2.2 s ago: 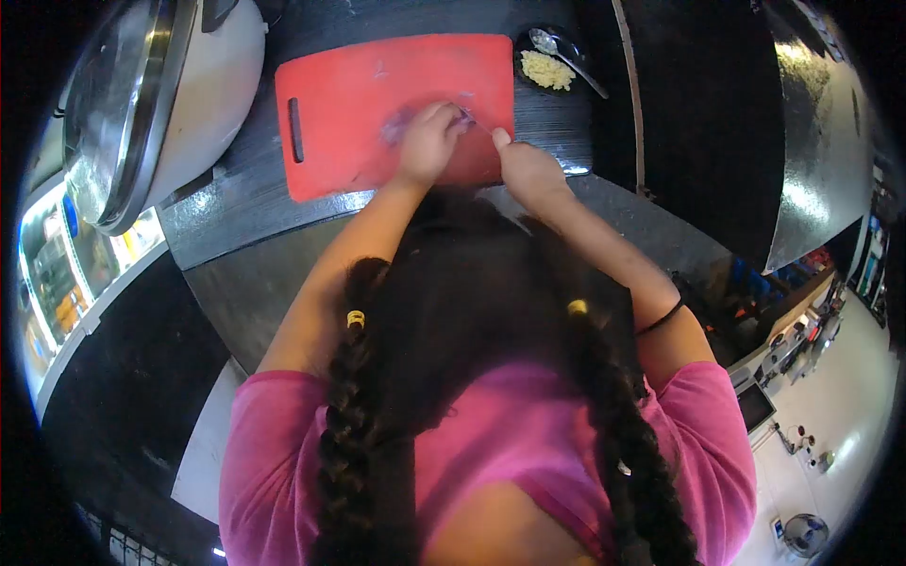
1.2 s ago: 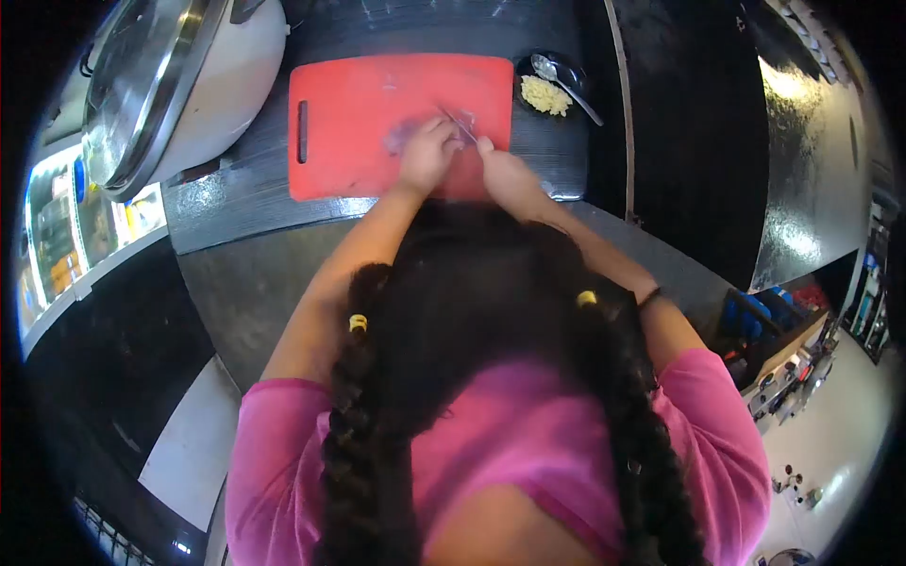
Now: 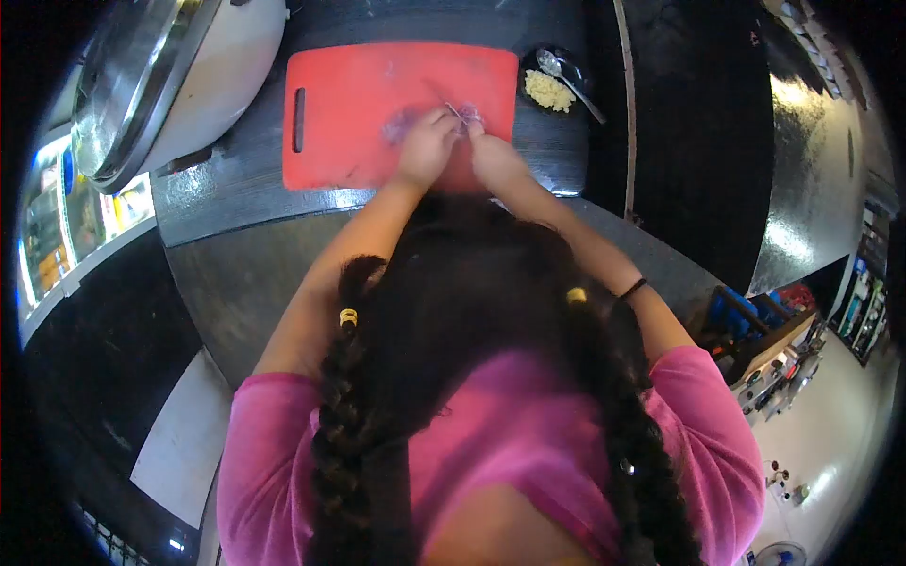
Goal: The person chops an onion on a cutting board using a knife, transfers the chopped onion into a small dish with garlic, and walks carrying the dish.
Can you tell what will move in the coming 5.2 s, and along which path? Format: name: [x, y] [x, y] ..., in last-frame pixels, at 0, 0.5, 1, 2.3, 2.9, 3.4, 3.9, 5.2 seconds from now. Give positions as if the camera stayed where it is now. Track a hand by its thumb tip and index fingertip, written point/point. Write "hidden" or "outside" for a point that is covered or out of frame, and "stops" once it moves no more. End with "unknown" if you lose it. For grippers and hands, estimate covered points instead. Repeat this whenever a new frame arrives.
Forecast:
steel kitchen knife: [466, 123] [466, 123] [469, 134] [460, 121] [459, 129] [454, 121] [488, 120] [449, 119]
right hand: [481, 135]/[479, 132] [482, 137]/[479, 131] [488, 149]/[484, 146] [474, 135]/[473, 132] [476, 147]/[475, 140] [465, 135]/[463, 133] [498, 132]/[503, 135] [463, 126]/[462, 126]

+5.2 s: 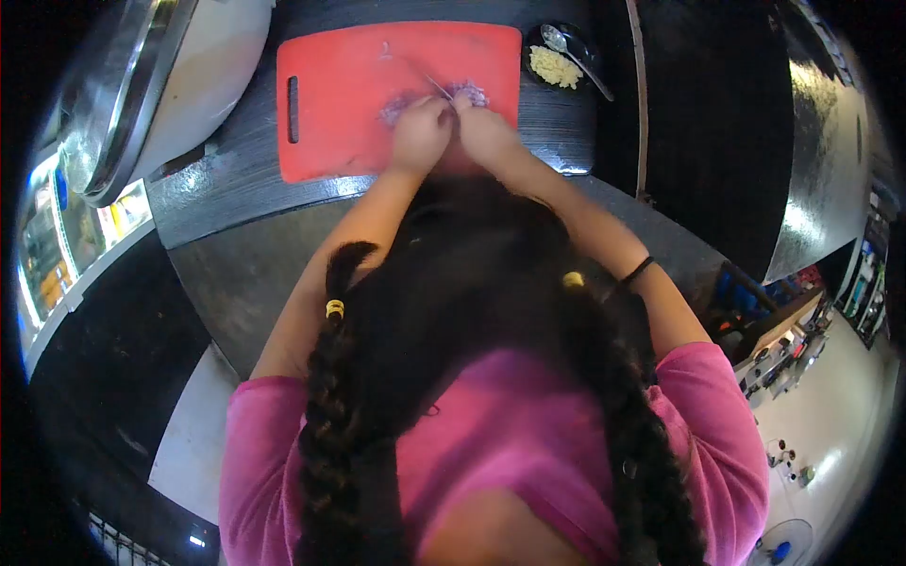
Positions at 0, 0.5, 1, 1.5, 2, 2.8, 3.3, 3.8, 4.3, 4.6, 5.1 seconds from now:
steel kitchen knife: [452, 99] [461, 116] [450, 106] [474, 136] [458, 119] [448, 107] [458, 123] [452, 121] [453, 122] [461, 127] [494, 106]
left hand: [447, 110]/[447, 104] [446, 110]/[445, 107] [443, 115]/[444, 110] [451, 127]/[448, 112] [444, 117]/[446, 114] [442, 115]/[443, 115] [443, 119]/[444, 119] [442, 121]/[442, 119] [440, 124]/[438, 121] [444, 126]/[446, 122] [412, 99]/[396, 73]
right hand: [467, 106]/[465, 106] [479, 130]/[481, 130] [462, 110]/[464, 116] [492, 151]/[497, 150] [471, 129]/[471, 123] [462, 116]/[462, 117] [470, 135]/[471, 128] [471, 138]/[468, 132] [463, 133]/[465, 132] [472, 139]/[476, 135] [508, 123]/[509, 121]

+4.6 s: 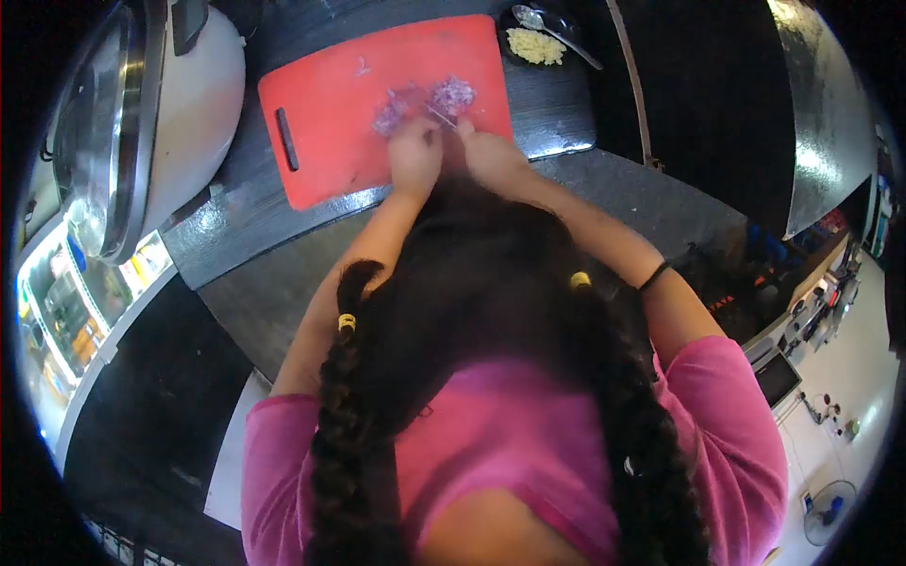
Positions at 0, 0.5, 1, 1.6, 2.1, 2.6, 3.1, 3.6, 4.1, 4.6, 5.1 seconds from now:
steel kitchen knife: [453, 125] [481, 97] [465, 114] [455, 113] [442, 103] [430, 104] [432, 119] [424, 116] [421, 121] [449, 121] [419, 111]
chopped red onion: [446, 99] [445, 100] [437, 110] [439, 110] [434, 108] [430, 106] [437, 107] [436, 107] [434, 107] [427, 112] [415, 116]
left hand: [435, 127]/[436, 123] [397, 107]/[376, 86] [422, 106]/[407, 79] [439, 115]/[426, 85] [432, 118]/[421, 91] [423, 117]/[414, 95] [416, 118]/[410, 98] [409, 119]/[405, 99] [399, 118]/[404, 97] [393, 85]/[404, 69] [399, 131]/[402, 99]
right hand: [466, 135]/[469, 130] [499, 112]/[500, 110] [485, 127]/[485, 124] [466, 105]/[466, 119] [447, 102]/[452, 122] [437, 116]/[445, 121] [435, 123]/[442, 131] [430, 127]/[435, 130] [425, 128]/[435, 137] [454, 134]/[460, 131] [430, 124]/[433, 129]

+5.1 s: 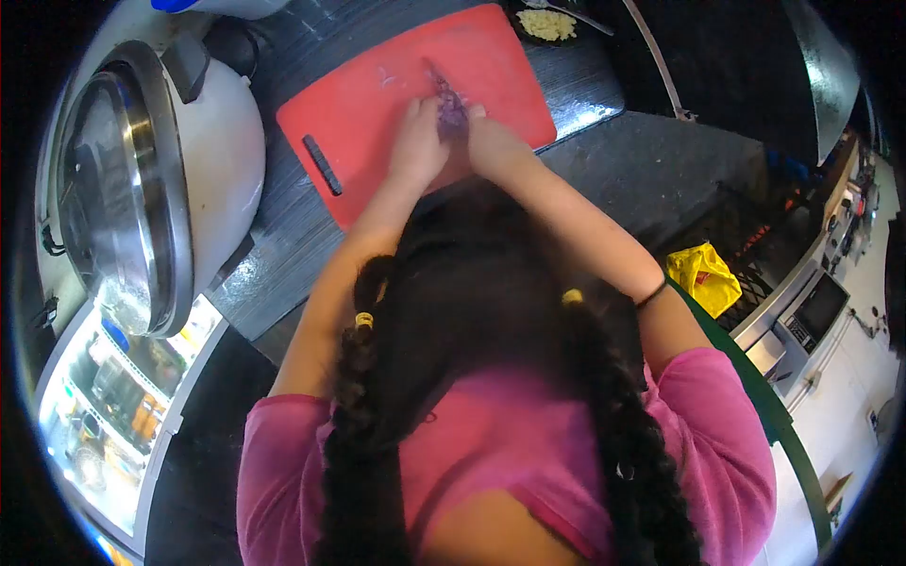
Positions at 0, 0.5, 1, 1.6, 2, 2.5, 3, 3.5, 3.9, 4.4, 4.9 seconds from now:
steel kitchen knife: [463, 108] [454, 106] [452, 114] [445, 110] [436, 107] [430, 114] [484, 71] [483, 68] [479, 56] [528, 92] [540, 122]
chopped red onion: [452, 115] [449, 108] [452, 107] [449, 109] [448, 105] [448, 107] [445, 113] [445, 113] [445, 113] [459, 109] [479, 114]
left hand: [446, 132]/[442, 99] [442, 118]/[435, 93] [442, 117]/[432, 95] [428, 122]/[429, 102] [418, 113]/[421, 105] [417, 115]/[419, 108] [381, 88]/[379, 78] [370, 86]/[375, 75] [373, 122]/[375, 96] [465, 120]/[430, 97] [539, 134]/[537, 98]
right hand: [479, 119]/[479, 124] [468, 117]/[469, 117] [466, 127]/[468, 126] [457, 124]/[461, 126] [451, 120]/[455, 120] [445, 125]/[447, 128] [507, 83]/[498, 69] [507, 65]/[484, 55] [502, 58]/[480, 49] [536, 92]/[523, 85] [542, 119]/[519, 106]

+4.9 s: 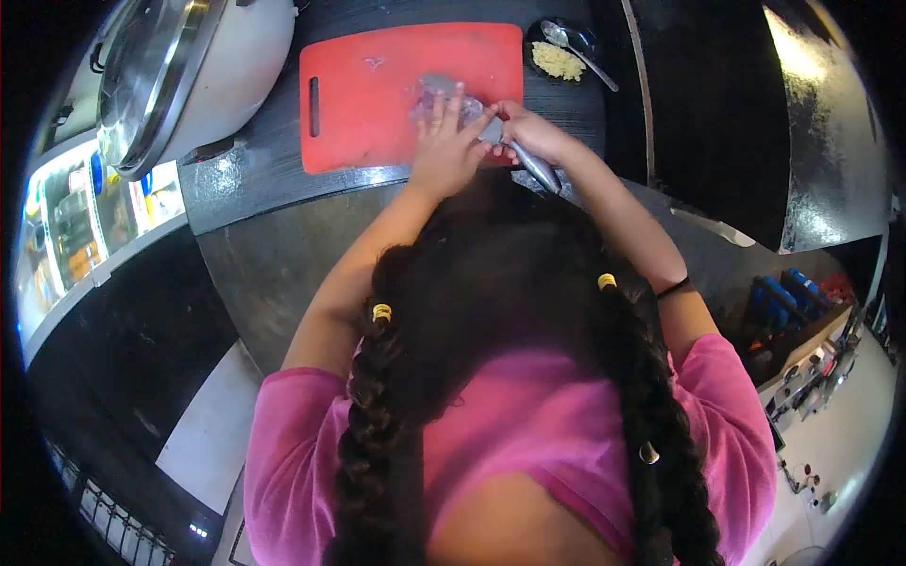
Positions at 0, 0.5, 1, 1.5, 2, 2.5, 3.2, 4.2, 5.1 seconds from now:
steel kitchen knife: [495, 132] [501, 136] [470, 128] [474, 147] [498, 137] [500, 137] [535, 128] [497, 82] [497, 82]
chopped red onion: [449, 109] [467, 111] [424, 108] [424, 108] [424, 108] [424, 108] [436, 108] stops
metal spoon: [576, 52] [576, 52] [576, 52] [576, 52] [576, 52] [576, 52] [576, 52] [586, 38] [462, 108]
left hand: [486, 139]/[496, 106] [485, 115]/[476, 98] [384, 64]/[378, 63] [452, 149]/[476, 120] [416, 103]/[412, 71] [502, 153]/[512, 127] [426, 113]/[416, 76] [400, 88]/[395, 73] [431, 115]/[424, 76]
right hand: [496, 129]/[485, 113] [506, 136]/[495, 119] [467, 133]/[462, 114] [475, 151]/[466, 129] [518, 176]/[504, 142] [505, 154]/[514, 138] [560, 164]/[572, 146] [601, 54]/[601, 52] [475, 125]/[471, 112]

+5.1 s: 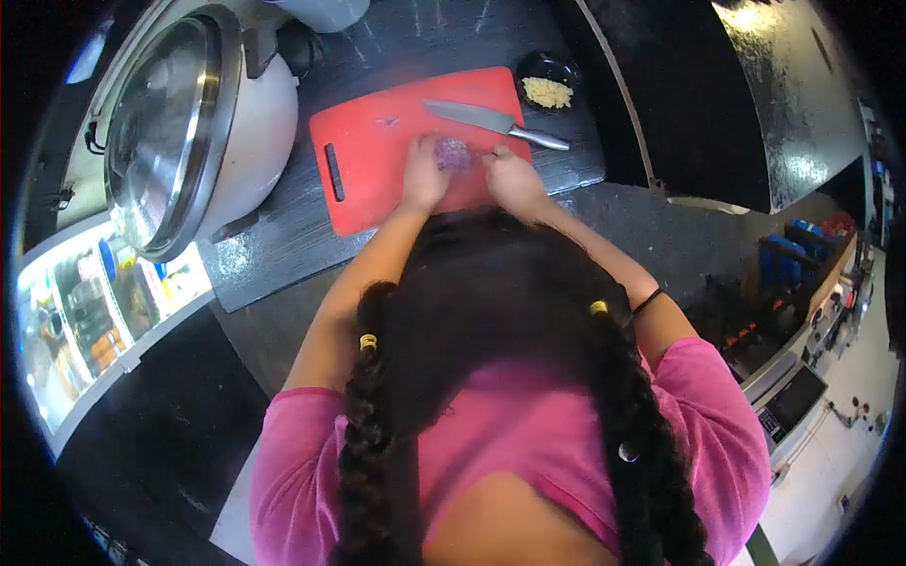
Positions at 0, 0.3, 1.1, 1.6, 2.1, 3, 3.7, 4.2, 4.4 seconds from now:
chopped red onion: [452, 154] [459, 144] [560, 67] [556, 67] [550, 69] [550, 69] [459, 166] [505, 105] [539, 69]
metal spoon: [478, 154] [488, 150] [593, 73] [589, 74] [565, 108] [504, 159] [482, 182] [538, 120] [575, 78]
left hand: [452, 165]/[439, 130] [461, 150]/[453, 124] [552, 69]/[556, 46] [536, 53]/[545, 38] [489, 77]/[501, 64] [440, 159]/[450, 141] [463, 173]/[457, 145] [502, 105]/[501, 84] [535, 70]/[538, 54]
right hand: [494, 167]/[487, 156] [500, 156]/[494, 151] [596, 87]/[589, 79] [593, 91]/[585, 79] [571, 129]/[561, 117] [528, 186]/[516, 164] [491, 201]/[483, 176] [545, 141]/[534, 120] [576, 103]/[568, 81]

